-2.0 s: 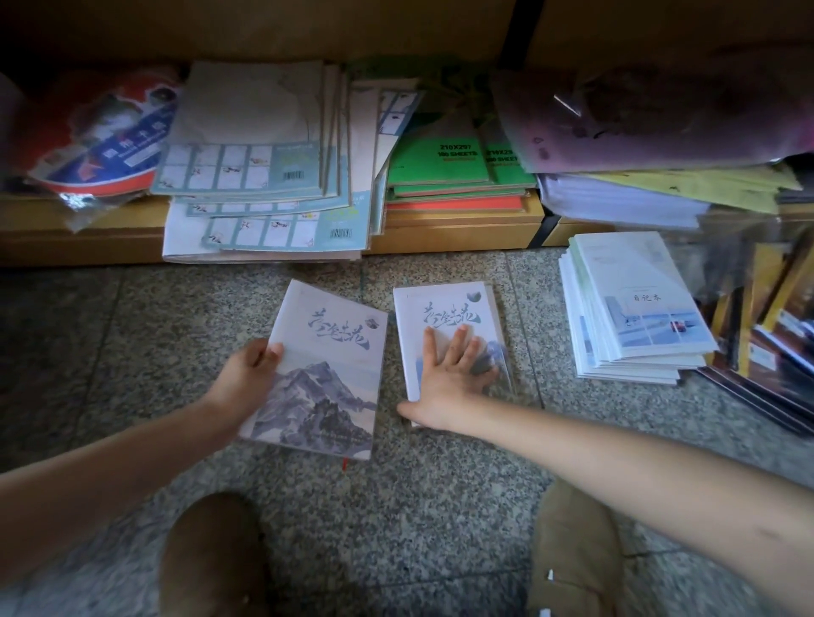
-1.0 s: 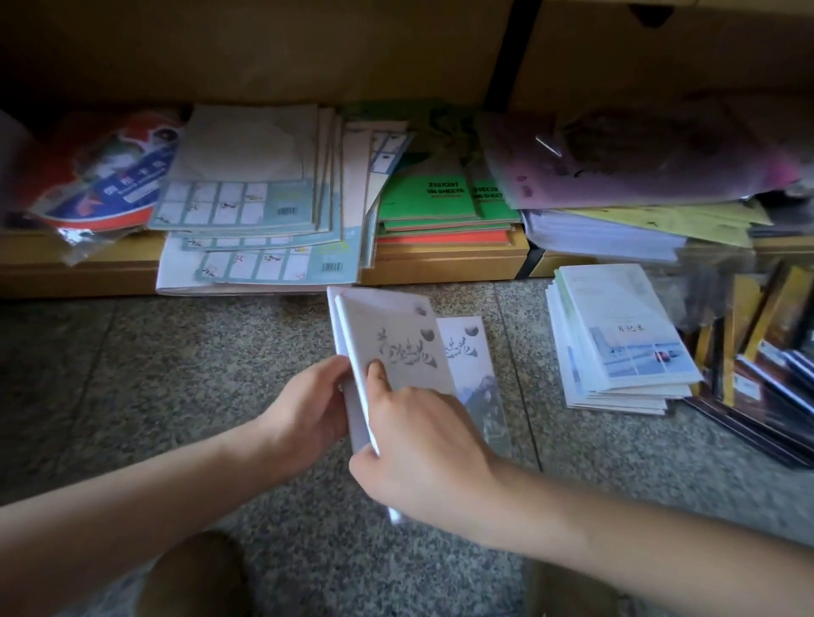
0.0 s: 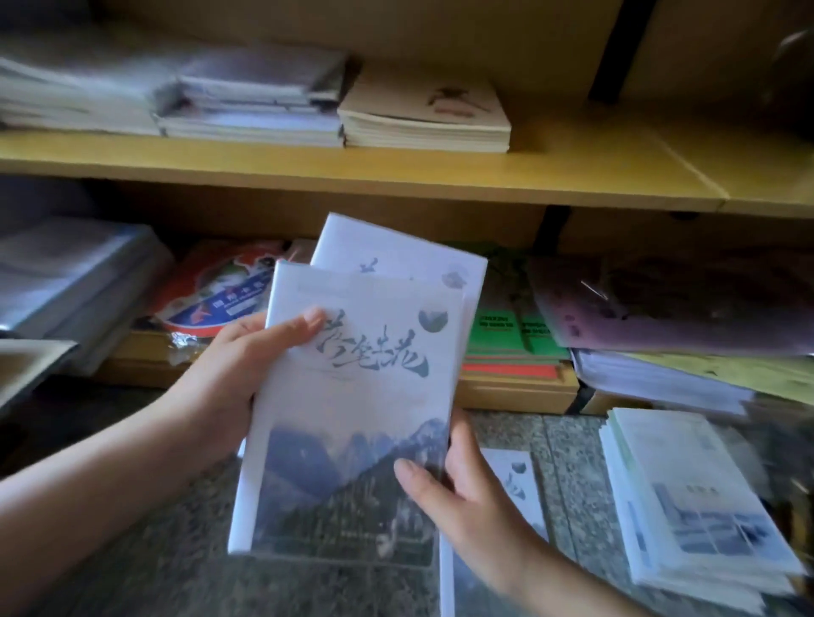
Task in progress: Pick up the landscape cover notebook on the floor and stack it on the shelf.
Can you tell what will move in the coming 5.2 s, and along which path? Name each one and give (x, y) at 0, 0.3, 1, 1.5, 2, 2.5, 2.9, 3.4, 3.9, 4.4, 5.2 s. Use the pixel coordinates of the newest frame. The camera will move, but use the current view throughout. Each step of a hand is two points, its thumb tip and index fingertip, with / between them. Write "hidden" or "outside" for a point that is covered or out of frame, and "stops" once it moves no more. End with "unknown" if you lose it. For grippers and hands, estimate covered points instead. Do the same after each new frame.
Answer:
gray mountain cover notebook: (397, 252) (310, 128) (249, 84) (241, 63) hidden hidden hidden hidden hidden hidden hidden
blue-green landscape cover notebook: (352, 413) (321, 333) (263, 61) (249, 50) (249, 50) (249, 50) (249, 50) (249, 50) hidden hidden hidden
blue-green landscape cover notebook: (502, 522) (502, 522) (502, 522) (502, 522) (502, 522) (502, 522) (498, 518) (484, 343) (297, 91) (251, 40) (255, 44)
left hand: (323, 322)/(346, 336) (227, 191)/(240, 146) (198, 101)/(156, 32) (256, 92)/(226, 67) (363, 345)/(380, 325) (447, 561)/(448, 549) (450, 534)/(456, 525) (423, 392)/(416, 354) (190, 124)/(218, 104) (132, 119)/(151, 97) (136, 144)/(169, 142)
right hand: (395, 463)/(404, 396) (376, 345)/(376, 279) (270, 9)/(296, 43) (292, 120)/(271, 43) (402, 351)/(382, 349) (545, 556)/(546, 550) (516, 543)/(522, 539) (500, 448)/(546, 371) (392, 115)/(368, 87) (301, 23)/(298, 25) (248, 122)/(239, 57)

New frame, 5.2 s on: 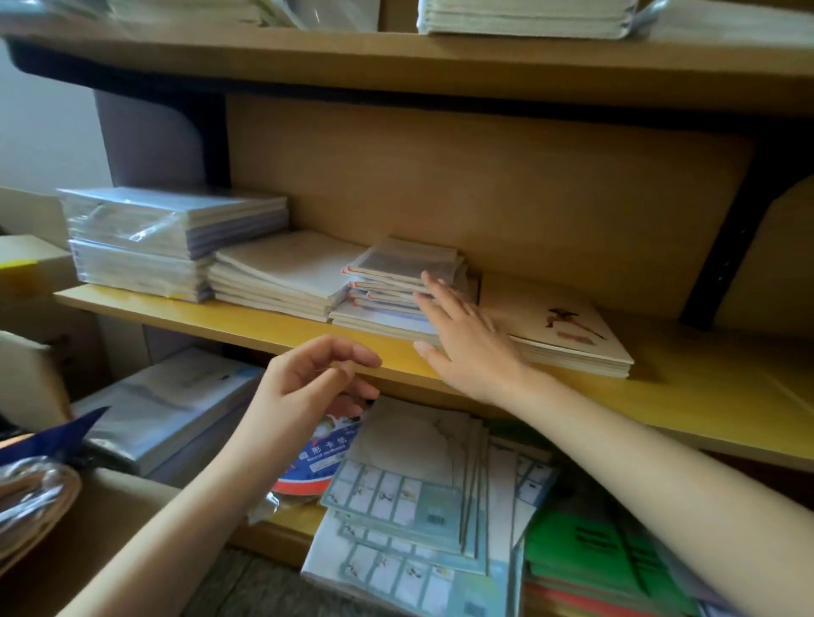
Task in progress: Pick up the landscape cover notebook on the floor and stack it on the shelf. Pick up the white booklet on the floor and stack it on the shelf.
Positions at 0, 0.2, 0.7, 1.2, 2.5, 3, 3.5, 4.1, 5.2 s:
white booklet with red car picture: outside outside outside outside outside outside outside outside (745, 436)
white Pleasure booklet with tree picture: hidden hidden hidden hidden outside outside outside outside (708, 381)
left hand: (350, 361)/(378, 366) (439, 450)/(469, 464) outside outside outside outside outside outside (779, 435)/(756, 405)
right hand: (413, 335)/(414, 287) (487, 480)/(477, 467) outside outside outside outside outside outside outside

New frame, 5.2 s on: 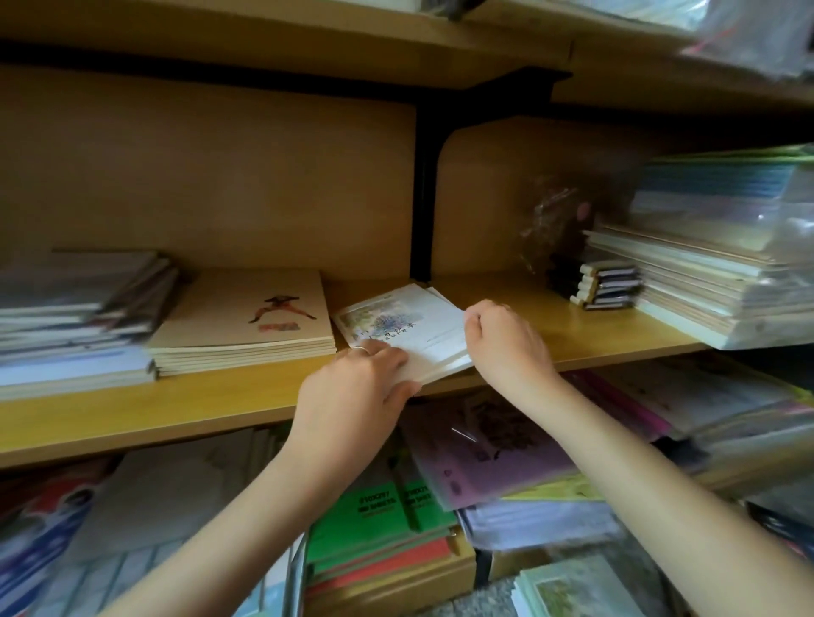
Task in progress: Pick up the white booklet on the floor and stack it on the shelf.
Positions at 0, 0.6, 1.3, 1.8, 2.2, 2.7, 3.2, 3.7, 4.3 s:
white Pleasure booklet with tree picture: (407, 331) (382, 311) (372, 300) stops
white Pleasure booklet with tree picture: (585, 593) (585, 593) (585, 593) (585, 593) (585, 593) outside outside outside outside
left hand: (421, 372)/(412, 349) (349, 336)/(362, 337) (377, 331)/(366, 341) (413, 397)/(414, 382) outside outside outside outside outside/(420, 559)
right hand: (472, 310)/(467, 309) (435, 330)/(437, 330) (413, 321)/(398, 315) (440, 376)/(422, 363) outside outside outside outside outside

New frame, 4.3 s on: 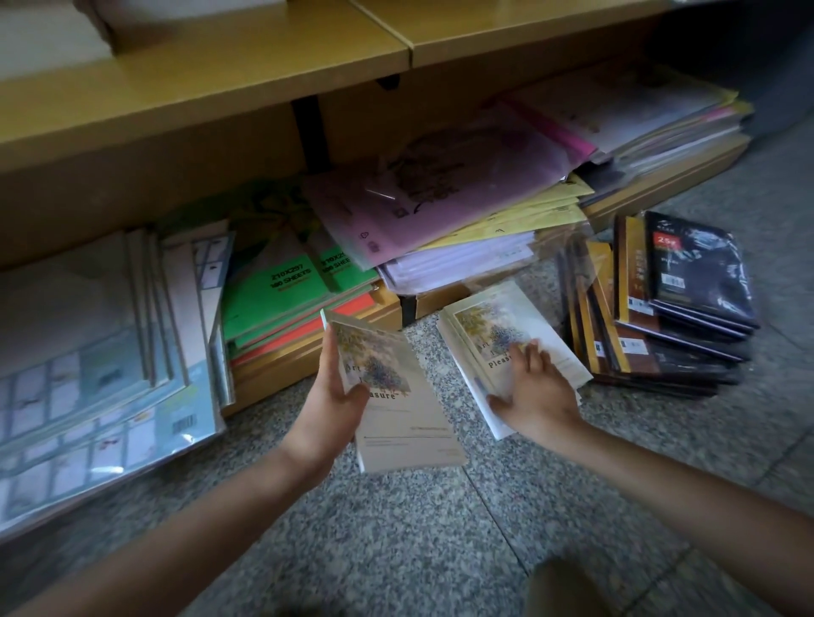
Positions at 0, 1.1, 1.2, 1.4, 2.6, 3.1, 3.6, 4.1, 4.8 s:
white Pleasure booklet with tree picture: (392, 394) (323, 383) (310, 370) (297, 359) hidden hidden hidden hidden hidden
white Pleasure booklet with tree picture: (515, 343) (375, 381) (370, 372) (365, 362) outside outside outside outside outside
left hand: (366, 382)/(333, 311) (369, 394)/(384, 387) (351, 383)/(372, 381) (307, 343)/(347, 348) (236, 95)/outside (133, 5)/outside (150, 18)/outside (188, 1)/outside (186, 2)/outside
right hand: (486, 390)/(516, 336) (398, 485)/(392, 410) (372, 504)/(370, 411) (341, 494)/(346, 399) outside outside outside (207, 6)/outside (237, 7)/outside

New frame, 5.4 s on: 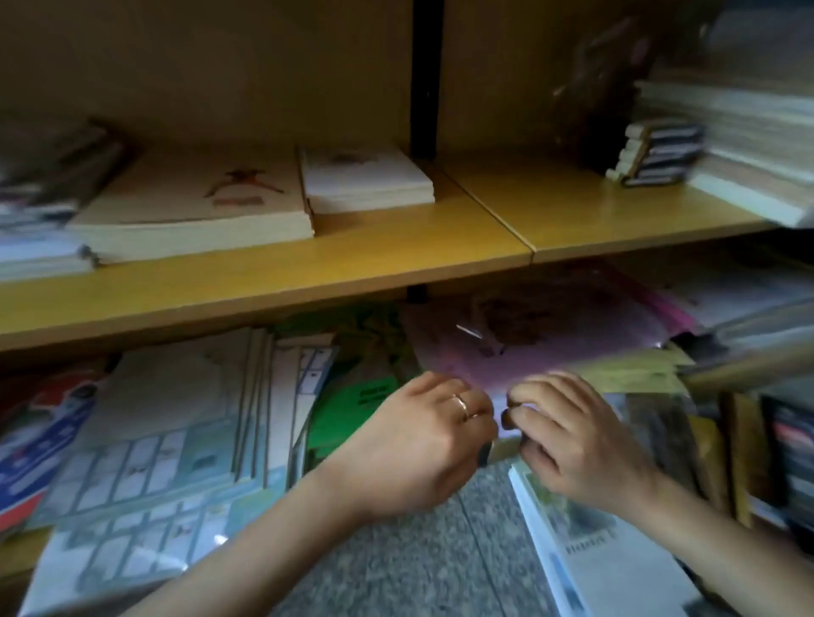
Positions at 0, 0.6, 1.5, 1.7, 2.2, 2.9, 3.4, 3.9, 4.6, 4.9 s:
white Pleasure booklet with tree picture: (604, 547) (604, 547) (479, 553) (476, 553) (483, 565) (439, 559) (415, 571) outside (414, 384) hidden
white booklet with red car picture: hidden hidden (618, 537) (588, 542) (594, 544) (609, 565) (533, 566) (510, 566) (426, 184) (392, 154)
left hand: (476, 447)/(479, 437) (514, 539)/(520, 537) (474, 536)/(482, 551) (460, 534)/(462, 522) (465, 535)/(459, 490) (426, 536)/(450, 491) (462, 531)/(458, 482) (461, 543)/(474, 477) (326, 213)/(282, 104) (287, 178)/(298, 138)
right hand: (527, 420)/(509, 412) (572, 577)/(609, 524) (524, 557)/(511, 529) (590, 568)/(624, 510) (608, 594)/(665, 568) (644, 571)/(635, 575) (562, 585)/(540, 558) (538, 610)/(542, 516) (497, 292)/(469, 270) (431, 151)/(423, 158)

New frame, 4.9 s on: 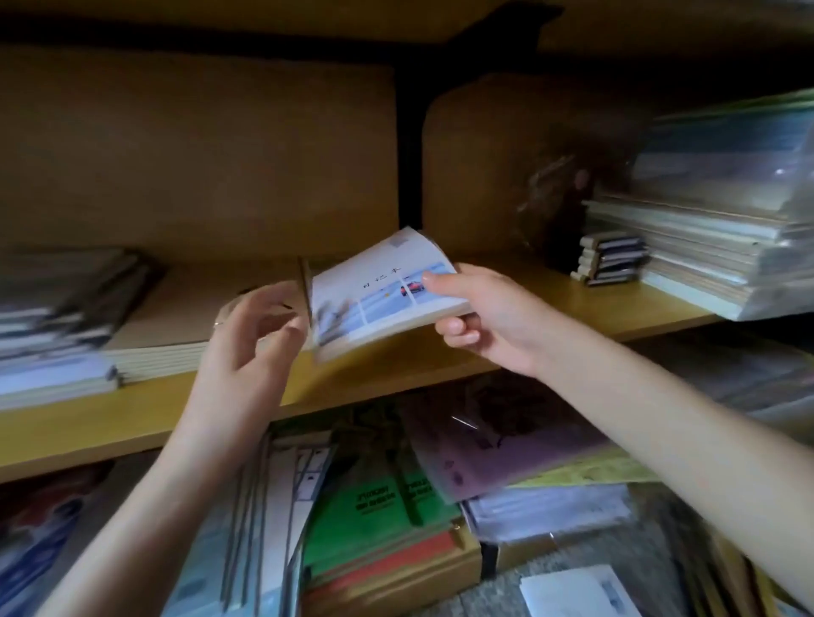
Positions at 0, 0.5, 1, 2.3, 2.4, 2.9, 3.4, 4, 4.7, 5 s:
white booklet with red car picture: (385, 290) (359, 281) (343, 272) hidden hidden hidden hidden hidden hidden hidden
white booklet with mountain town picture: (579, 595) hidden hidden outside outside outside outside outside outside outside
left hand: (301, 312)/(310, 281) (316, 355)/(334, 335) (320, 353)/(319, 345) outside outside outside outside outside outside outside
right hand: (417, 283)/(411, 287) (379, 309)/(401, 288) (349, 324)/(347, 311) outside outside outside outside outside outside outside

